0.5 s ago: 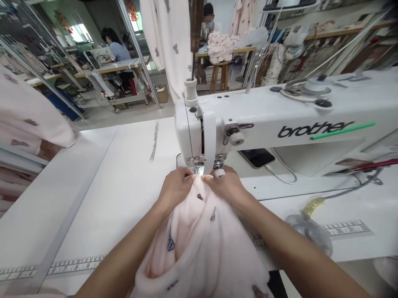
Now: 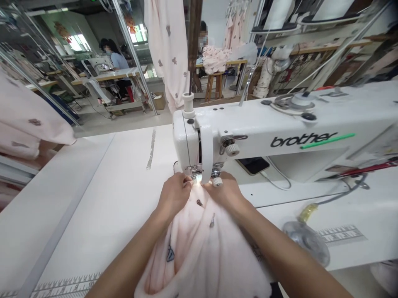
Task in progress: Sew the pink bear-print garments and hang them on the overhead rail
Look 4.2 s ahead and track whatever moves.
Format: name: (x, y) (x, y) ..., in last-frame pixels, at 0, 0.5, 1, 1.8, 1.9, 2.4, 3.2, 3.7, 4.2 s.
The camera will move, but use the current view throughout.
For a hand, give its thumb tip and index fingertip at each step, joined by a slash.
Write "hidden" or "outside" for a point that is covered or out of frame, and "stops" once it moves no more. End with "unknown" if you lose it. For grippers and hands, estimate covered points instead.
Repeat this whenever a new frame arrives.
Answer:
pink bear-print garment: (200, 250) (201, 261) (206, 272) (209, 270) (208, 271) (210, 281) (205, 269) stops
left hand: (190, 182)/(192, 185) (189, 181)/(192, 183) (188, 179)/(190, 180) stops
right hand: (206, 181)/(209, 187) (207, 180)/(209, 185) (206, 177)/(207, 182) (207, 177)/(206, 181) (207, 176)/(206, 182) (203, 174)/(204, 179) (204, 176)/(206, 180) (209, 178)/(211, 174) (206, 179)/(210, 176)

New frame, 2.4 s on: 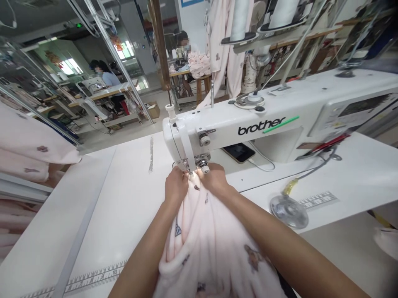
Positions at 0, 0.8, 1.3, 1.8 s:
pink bear-print garment: (208, 247) (202, 236) (198, 233) (198, 233)

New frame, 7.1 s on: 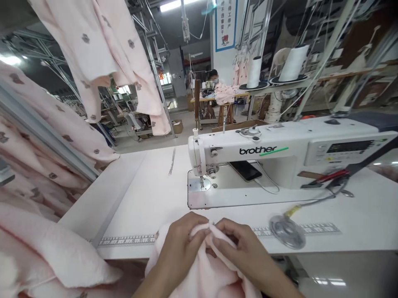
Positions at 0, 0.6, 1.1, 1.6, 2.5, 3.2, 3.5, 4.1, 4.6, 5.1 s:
pink bear-print garment: (202, 269) (209, 276) (207, 267) (206, 264) (200, 229) (200, 226) (200, 232) (200, 236) (199, 236) (198, 229)
left hand: (208, 229)/(213, 226) (203, 237)/(211, 215) (198, 228)/(201, 208) (201, 224)/(204, 204) (199, 184)/(201, 181) (198, 182)/(199, 180) (198, 182)/(199, 180) (198, 180)/(199, 176) stops
right hand: (216, 235)/(215, 238) (216, 230)/(218, 235) (207, 223)/(209, 233) (212, 223)/(204, 232) (206, 184)/(209, 187) (210, 184)/(211, 186) (212, 184)/(211, 185) (212, 181)/(211, 183) (211, 180)/(210, 182) (210, 178)/(211, 180)

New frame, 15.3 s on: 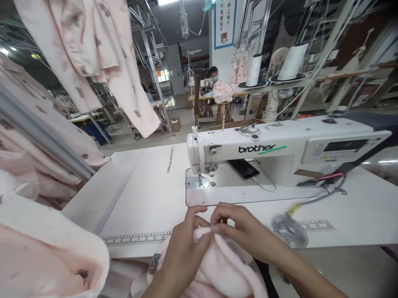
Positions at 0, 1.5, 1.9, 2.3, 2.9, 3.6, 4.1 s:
pink bear-print garment: (215, 269) (202, 252) (201, 236) (201, 232) (203, 230) (202, 240) (202, 236)
left hand: (205, 232)/(206, 211) (198, 211)/(202, 207) (198, 187)/(201, 188) (197, 182)/(199, 183) (197, 181)/(198, 179) (197, 179)/(198, 176) (196, 177)/(197, 173)
right hand: (216, 226)/(215, 230) (209, 211)/(204, 213) (207, 187)/(206, 188) (208, 183)/(208, 184) (212, 183)/(210, 184) stops

